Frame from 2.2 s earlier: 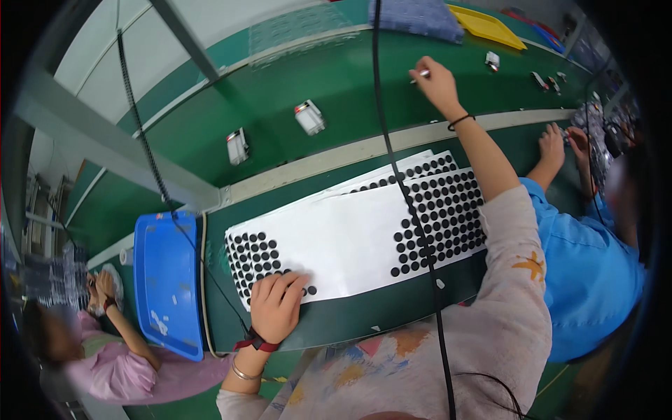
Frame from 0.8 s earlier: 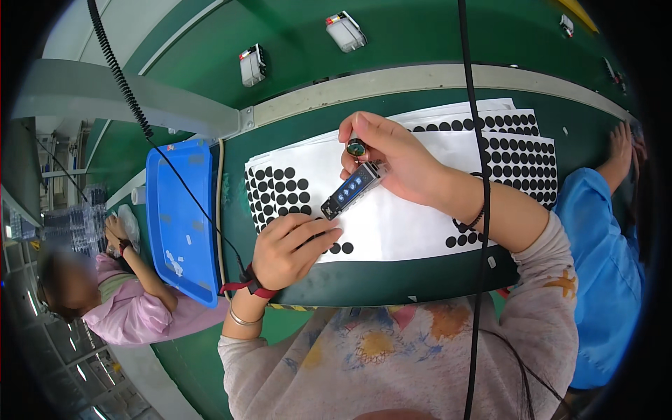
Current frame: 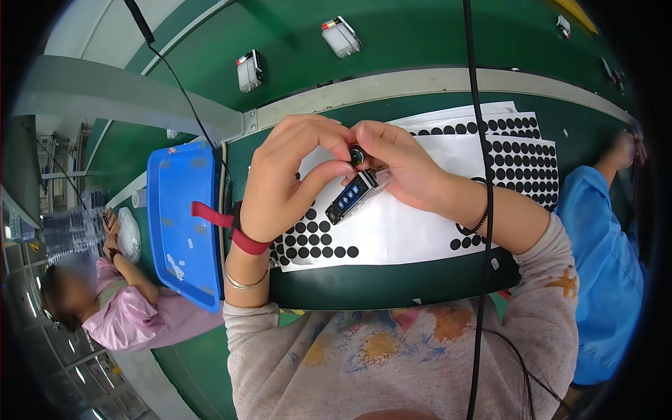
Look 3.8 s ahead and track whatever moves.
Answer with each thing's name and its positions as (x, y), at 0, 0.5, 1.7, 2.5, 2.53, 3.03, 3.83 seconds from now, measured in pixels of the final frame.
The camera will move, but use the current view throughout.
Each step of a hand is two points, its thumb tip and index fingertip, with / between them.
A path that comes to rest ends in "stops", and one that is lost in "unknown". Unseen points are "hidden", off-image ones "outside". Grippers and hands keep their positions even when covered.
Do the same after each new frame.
clear plastic device with circuit board and red-yellow battery: (354, 195) (352, 193) (352, 148) (356, 139) (356, 139) (356, 140) (364, 135)
left hand: (349, 169)/(339, 153) (353, 163)/(338, 155) (360, 170)/(342, 113) (382, 173)/(345, 141) (380, 170)/(346, 142) (347, 148)/(326, 131) (344, 140)/(334, 124)
right hand: (360, 127)/(342, 148) (359, 127)/(344, 149) (345, 181)/(340, 141) (347, 164)/(356, 126) (348, 165)/(355, 126) (351, 167)/(353, 117) (362, 145)/(364, 115)

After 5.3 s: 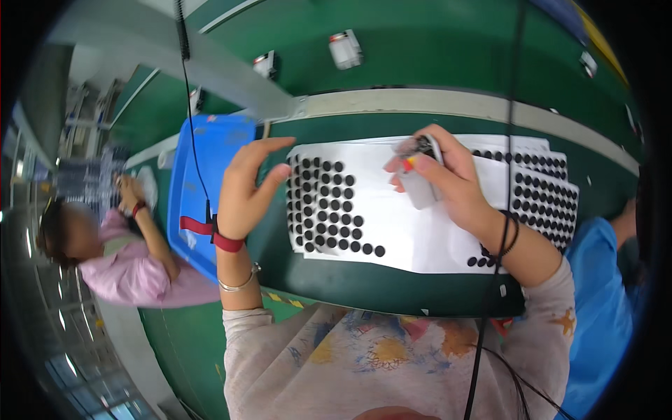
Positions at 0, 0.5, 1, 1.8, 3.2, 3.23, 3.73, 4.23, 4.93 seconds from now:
clear plastic device with circuit board and red-yellow battery: (419, 175) (406, 178) (412, 164) (425, 165) (454, 179) (454, 178) (451, 180) (464, 180) (469, 49)
small white plastic piece: hidden hidden (257, 162) (409, 153) hidden hidden hidden hidden hidden
left hand: (283, 170)/(287, 143) (205, 219)/(196, 209) (255, 170)/(245, 166) (392, 156)/(394, 147) (420, 181)/(423, 147) (420, 182)/(422, 149) (429, 178)/(429, 155) (438, 174)/(439, 151) (399, 242)/(430, 206)
right hand: (418, 156)/(409, 146) (415, 154)/(400, 147) (398, 170)/(392, 146) (398, 188)/(409, 147) (466, 135)/(426, 187) (465, 135)/(430, 195) (460, 137)/(431, 188) (467, 142)/(432, 181) (452, 37)/(467, 35)

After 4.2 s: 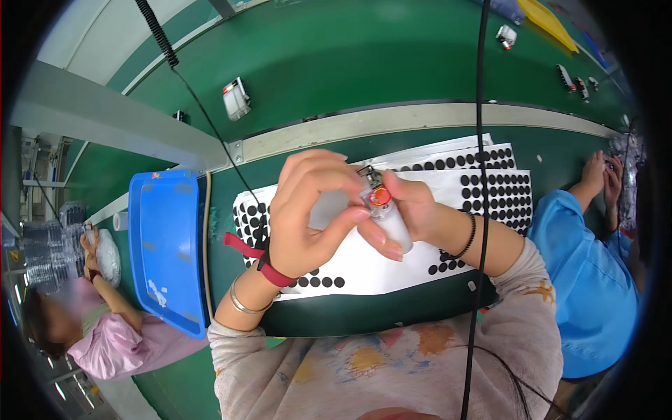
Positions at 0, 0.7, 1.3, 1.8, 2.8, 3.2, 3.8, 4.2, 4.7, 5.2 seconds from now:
clear plastic device with circuit board and red-yellow battery: (385, 210) (384, 52) (404, 63) stops
clear plastic device with circuit board and red-yellow battery: (506, 37) (506, 37) (507, 36) (428, 35) (410, 227) (418, 223) (424, 223) (424, 222) (438, 231) (414, 185)
round black sticker: hidden hidden hidden hidden (388, 196) (385, 195) (398, 190) (407, 186) hidden hidden
left hand: (363, 205)/(356, 184) (346, 272)/(368, 232) (361, 284)/(369, 277) (357, 287)/(362, 280) (386, 214)/(380, 203) (383, 201)/(379, 188) (392, 195)/(388, 185) (396, 194)/(396, 184) (413, 206)/(404, 184) (409, 199)/(393, 166)
right hand: (387, 165)/(357, 213) (368, 47)/(385, 41) (498, 47)/(512, 52) (417, 35)/(418, 29) (394, 167)/(380, 176) (399, 166)/(391, 176) (403, 165)/(393, 172) (406, 158)/(389, 173) (421, 168)/(391, 193) (401, 212)/(382, 179)

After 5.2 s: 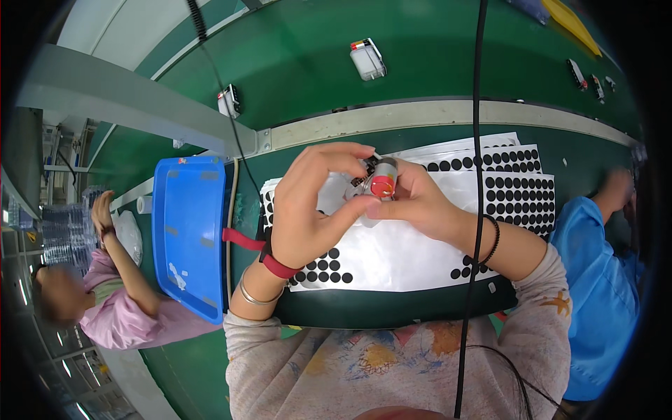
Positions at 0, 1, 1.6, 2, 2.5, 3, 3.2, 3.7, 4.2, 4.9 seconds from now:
clear plastic device with circuit board and red-yellow battery: (373, 187) (373, 181) (370, 167) (369, 171) (377, 176) (372, 164) (401, 74) (397, 64) stops
clear plastic device with circuit board and red-yellow battery: (576, 73) (576, 73) (576, 73) (576, 73) (576, 73) (576, 73) (576, 73) (562, 67) (494, 21) (394, 229)
left hand: (373, 200)/(353, 167) (359, 185)/(350, 169) (358, 181)/(344, 160) (355, 177)/(340, 150) (361, 184)/(350, 150) (359, 198)/(336, 138) (368, 262)/(362, 203) (351, 286)/(347, 279) (354, 286)/(345, 277) (351, 196)/(344, 181)
right hand: (367, 213)/(354, 178) (361, 200)/(371, 173) (367, 188)/(370, 159) (364, 193)/(368, 154) (368, 199)/(369, 159) (371, 147)/(365, 137) (396, 57)/(405, 57) (561, 65)/(573, 57) (520, 34)/(517, 23) (385, 172)/(365, 169)

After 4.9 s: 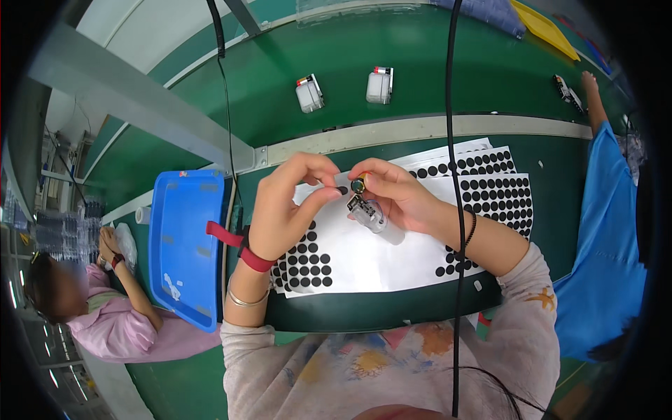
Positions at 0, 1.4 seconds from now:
clear plastic device with circuit board and red-yellow battery: (375, 217) (368, 204)
left hand: (337, 195)/(331, 181) (371, 222)/(354, 184)
right hand: (366, 176)/(349, 175) (372, 184)/(382, 167)

